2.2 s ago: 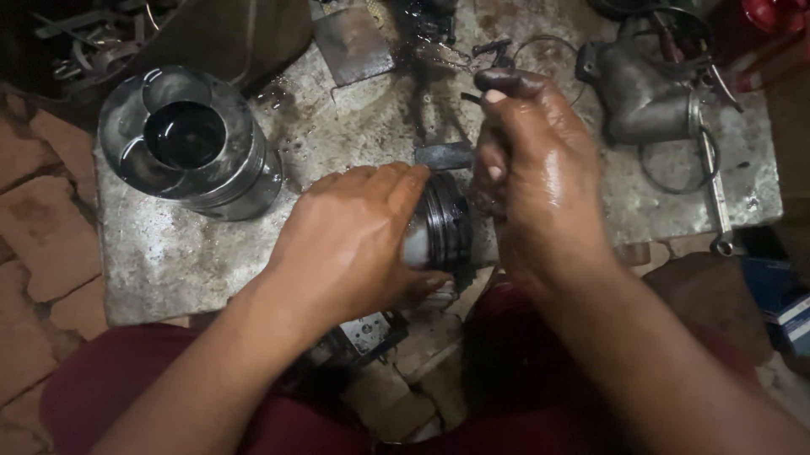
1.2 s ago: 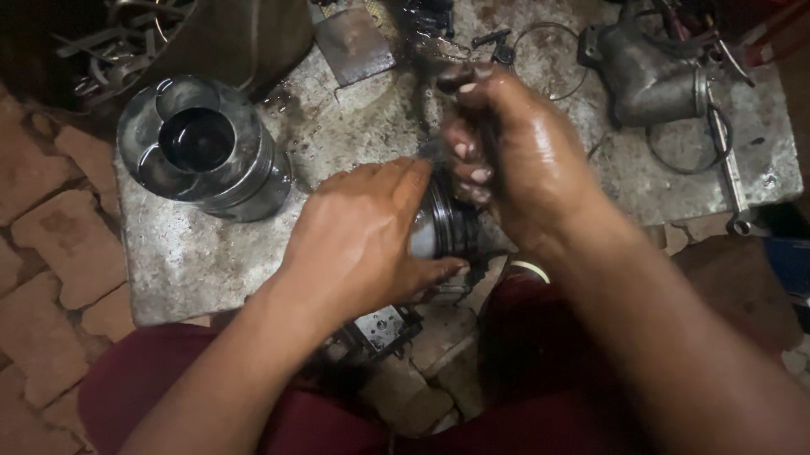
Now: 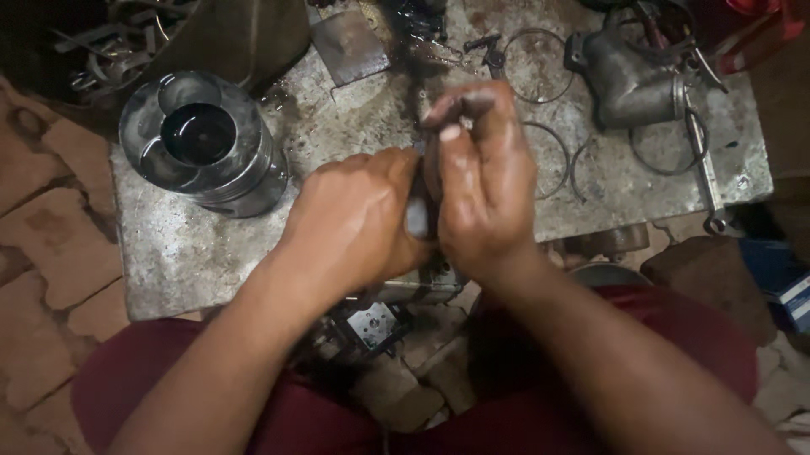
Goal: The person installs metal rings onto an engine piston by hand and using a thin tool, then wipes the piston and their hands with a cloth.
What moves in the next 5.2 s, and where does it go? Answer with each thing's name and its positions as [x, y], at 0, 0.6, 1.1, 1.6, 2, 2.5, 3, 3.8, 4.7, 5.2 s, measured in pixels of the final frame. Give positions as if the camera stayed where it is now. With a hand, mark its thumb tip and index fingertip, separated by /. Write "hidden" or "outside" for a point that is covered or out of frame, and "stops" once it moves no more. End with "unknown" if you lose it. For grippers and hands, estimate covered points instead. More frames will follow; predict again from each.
oily grooved metal piston: [416, 212] [421, 200] [429, 206] [426, 202] [421, 200] [423, 197] [427, 201] [422, 206] [420, 202] [419, 196]
curved broken piston ring piece: hidden [495, 228] [503, 257] [463, 229] [456, 219] [465, 218] [459, 201] [460, 224] [448, 179] [457, 216]
left hand: [430, 228]/[406, 174] [443, 250]/[400, 155] [446, 263]/[404, 154] [450, 248]/[407, 150] [439, 253]/[405, 150] [421, 246]/[397, 159] [423, 247]/[411, 151] [428, 249]/[406, 145] [422, 250]/[414, 148] [426, 245]/[407, 143]
right hand: [452, 125]/[439, 121] [507, 211]/[512, 196] [494, 271]/[492, 266] [483, 226]/[475, 224] [463, 254]/[458, 229] [470, 247]/[465, 227] [470, 238]/[464, 212] [462, 245]/[460, 218] [460, 231]/[460, 202] [468, 260]/[464, 233]

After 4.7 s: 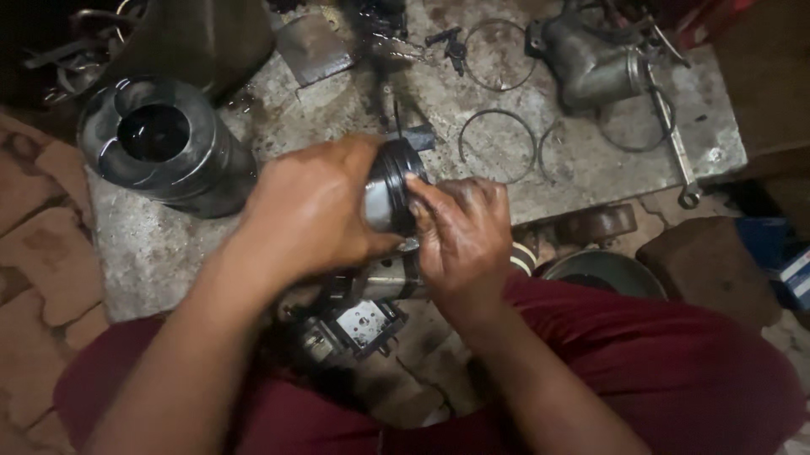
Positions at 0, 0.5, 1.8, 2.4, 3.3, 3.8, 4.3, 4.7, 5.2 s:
oily grooved metal piston: [383, 192] [383, 187] [387, 185] [385, 186] [382, 183] [388, 185] stops
curved broken piston ring piece: [406, 167] [421, 204] [416, 165] [415, 181] [487, 252] [468, 223] [478, 212] [471, 176] [450, 177]
left hand: [390, 238]/[373, 140] [393, 233]/[368, 136] [390, 229]/[370, 133] [387, 234]/[367, 136] [391, 228]/[369, 127] [383, 237]/[372, 130] [382, 239]/[378, 124] [392, 238]/[380, 119] [393, 236]/[397, 127]
right hand: [424, 217]/[418, 188] [436, 246]/[427, 219] [424, 210]/[422, 184] [420, 218]/[418, 188] [492, 280]/[487, 274] [506, 252]/[495, 239] [527, 234]/[510, 205] [504, 239]/[490, 193] [490, 280]/[468, 199]

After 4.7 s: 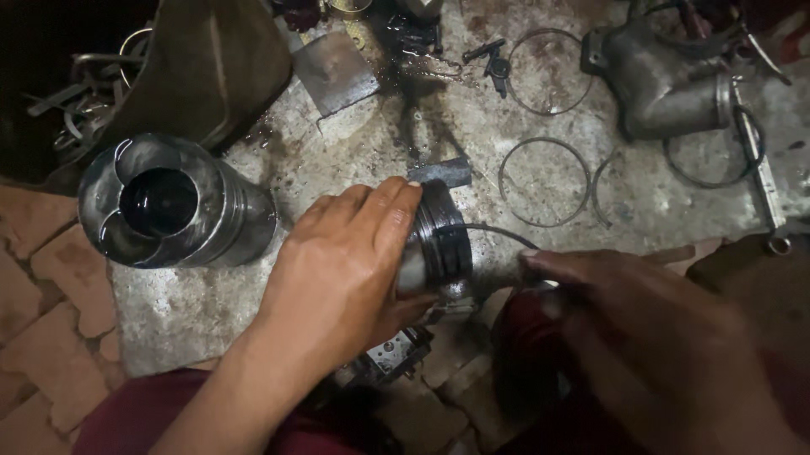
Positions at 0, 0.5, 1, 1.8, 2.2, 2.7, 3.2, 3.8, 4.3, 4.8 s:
curved broken piston ring piece: [519, 240] [493, 232] [484, 273] [492, 242] [496, 243] [470, 254] [472, 244] [463, 240] [475, 251] [469, 240]
left hand: [426, 308]/[412, 183] [426, 306]/[432, 192] [428, 306]/[427, 189] [432, 300]/[423, 188] [438, 296]/[415, 177] [440, 286]/[408, 176] [433, 279]/[407, 172] [432, 281]/[403, 175] [430, 282]/[395, 175] [430, 279]/[406, 171]
right hand: [559, 319]/[543, 265] [539, 356]/[513, 257] [498, 316]/[469, 276] [491, 259]/[496, 236] [500, 261]/[502, 237] [472, 261]/[481, 250] [464, 248]/[475, 234] [459, 241]/[469, 229] [470, 249]/[485, 239] [463, 249]/[478, 235]

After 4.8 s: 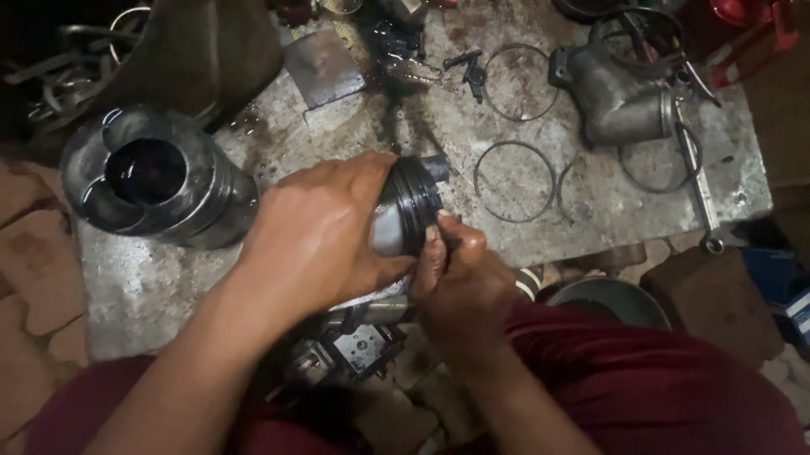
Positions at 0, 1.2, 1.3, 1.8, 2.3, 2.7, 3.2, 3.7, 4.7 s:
curved broken piston ring piece: [440, 227] [445, 227] [442, 226] [429, 213] [433, 217] [442, 238] [437, 231] [439, 244] [439, 232]
right hand: [434, 235]/[448, 223] [436, 228]/[452, 220] [436, 230]/[450, 221] [425, 218]/[435, 210] [427, 211]/[438, 196] [440, 246]/[454, 230] [429, 230]/[440, 220] [431, 236]/[446, 228] [432, 240]/[446, 225]

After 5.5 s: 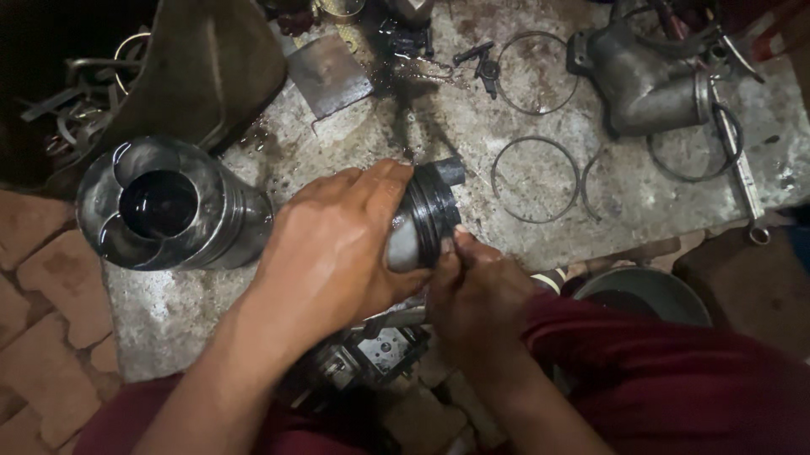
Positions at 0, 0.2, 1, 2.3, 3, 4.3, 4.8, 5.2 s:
oily grooved metal piston: [410, 224] [408, 224] [402, 220] [399, 222] [403, 223] [404, 224] [388, 213] [390, 214]
curved broken piston ring piece: [454, 240] [449, 234] [466, 244] [433, 219] [462, 281] [477, 273] stops
left hand: [419, 278]/[397, 161] [415, 274]/[396, 159] [416, 276]/[392, 160] [418, 251]/[398, 171] [412, 267]/[398, 169] [413, 273]/[394, 169] [396, 273]/[362, 153] [399, 281]/[365, 154]
right hand: [447, 251]/[462, 240] [441, 237]/[456, 230] [464, 247]/[477, 235] [424, 235]/[447, 212] [441, 291]/[500, 242] [457, 356]/[462, 327] [463, 243]/[476, 245] [535, 239]/[527, 237]

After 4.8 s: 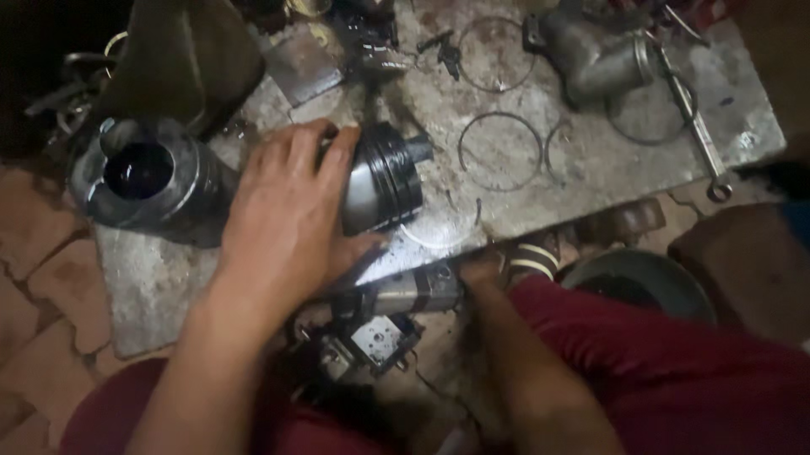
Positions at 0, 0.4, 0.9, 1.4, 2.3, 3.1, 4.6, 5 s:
oily grooved metal piston: [367, 183] [368, 183] [322, 209] [322, 209] [322, 209] [322, 209] [364, 188] [365, 182]
dark green cloth rag: hidden hidden [606, 266] [418, 266] [487, 283] [287, 107] [361, 118] [457, 218]
left hand: [378, 242]/[339, 126] [381, 248]/[342, 127] [464, 298]/[404, 136] [407, 164]/[371, 183] [391, 201]/[359, 190] [228, 37]/[211, 89] [376, 239]/[335, 138] [376, 232]/[334, 136]
right hand: [458, 244]/[471, 246] [526, 234]/[519, 234] [705, 263]/[660, 233] [579, 172]/[376, 157] [622, 88]/[372, 82] [493, 153]/[371, 144] [362, 128]/[352, 93] [496, 239]/[454, 172]

